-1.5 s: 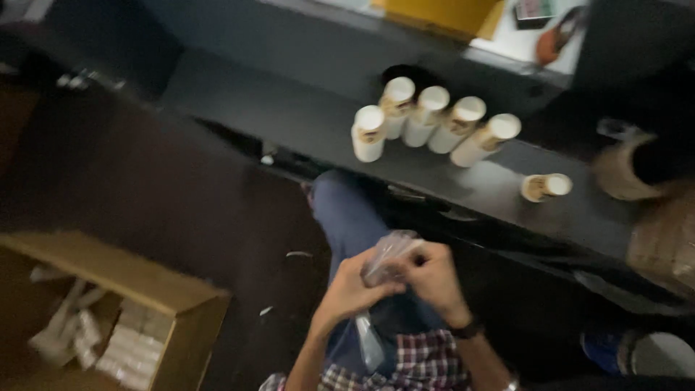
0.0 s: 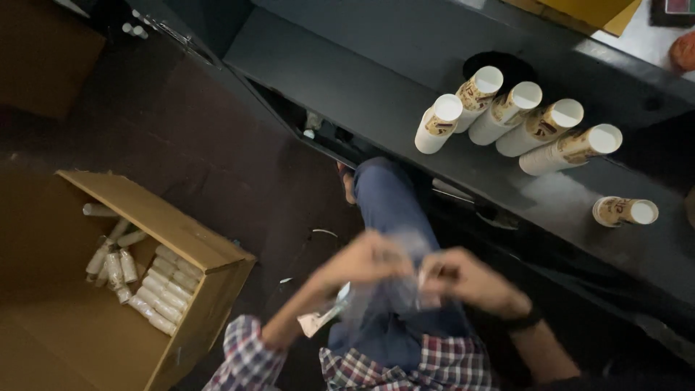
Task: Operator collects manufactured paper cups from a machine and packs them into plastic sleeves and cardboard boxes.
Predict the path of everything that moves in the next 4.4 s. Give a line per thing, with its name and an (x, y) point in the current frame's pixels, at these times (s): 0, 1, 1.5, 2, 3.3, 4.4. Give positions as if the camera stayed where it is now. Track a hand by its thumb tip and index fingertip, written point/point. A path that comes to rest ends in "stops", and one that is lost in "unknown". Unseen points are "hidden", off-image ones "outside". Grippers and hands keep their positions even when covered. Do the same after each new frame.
stack of paper cups: (438, 124) (364, 317) (398, 311) (263, 304) hidden hidden
bundle of clear plastic sleeves: (331, 306) (376, 240) (356, 272) hidden (399, 244) (494, 208)
clear plastic sleeve: (407, 277) (369, 308) (392, 300) (262, 304) hidden hidden
clear plastic sleeve: hidden hidden hidden hidden (380, 250) (574, 188)
left hand: (407, 269)/(411, 266) (396, 249)/(393, 254) (373, 284)/(368, 265) (287, 319)/(283, 299) (432, 254)/(437, 256) (556, 180)/(564, 174)
right hand: (427, 282)/(421, 278) (409, 303)/(389, 274) (401, 248)/(393, 241) (359, 295)/(354, 259) (441, 251)/(425, 236) (607, 160)/(603, 154)

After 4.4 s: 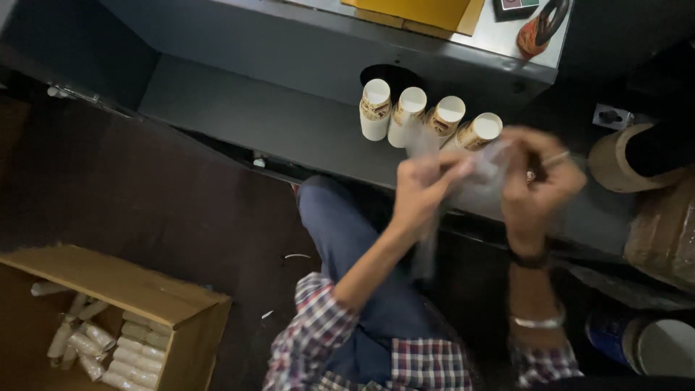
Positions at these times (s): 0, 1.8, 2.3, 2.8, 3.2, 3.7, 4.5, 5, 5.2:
short stack of paper cups: (537, 181) (537, 181) (537, 181) (537, 181) (537, 181) (537, 181) (537, 181) (484, 168) (493, 118)
long stack of paper cups: hidden hidden outside outside (353, 249) (455, 208) (412, 228) (419, 240) (410, 234)
stack of paper cups: hidden hidden hidden hidden hidden hidden (475, 135) (461, 132) (461, 132)
bundle of clear plastic sleeves: (424, 206) hidden (384, 247) (369, 257) (307, 265) (376, 274) (368, 266) stops
right hand: (502, 144)/(498, 139) outside unknown

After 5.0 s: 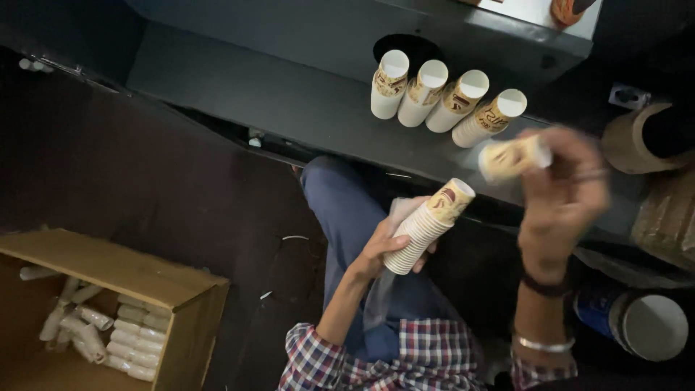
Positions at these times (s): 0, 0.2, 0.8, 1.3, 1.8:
short stack of paper cups: (514, 157) (526, 104) (551, 168) (551, 168) hidden
long stack of paper cups: (428, 227) (420, 220) (459, 205) (625, 186) (509, 130)
bundle of clear plastic sleeves: (389, 263) (386, 260) (390, 241) (388, 250) (388, 243)
left hand: (406, 239)/(436, 198) (400, 233)/(432, 191) (404, 203)/(432, 197) (406, 202)/(425, 199) (403, 200)/(421, 194)
right hand: (524, 166)/(544, 141) (511, 120)/(571, 81) (453, 215)/(473, 186) (562, 184)/(594, 170) (472, 148)/(501, 141)

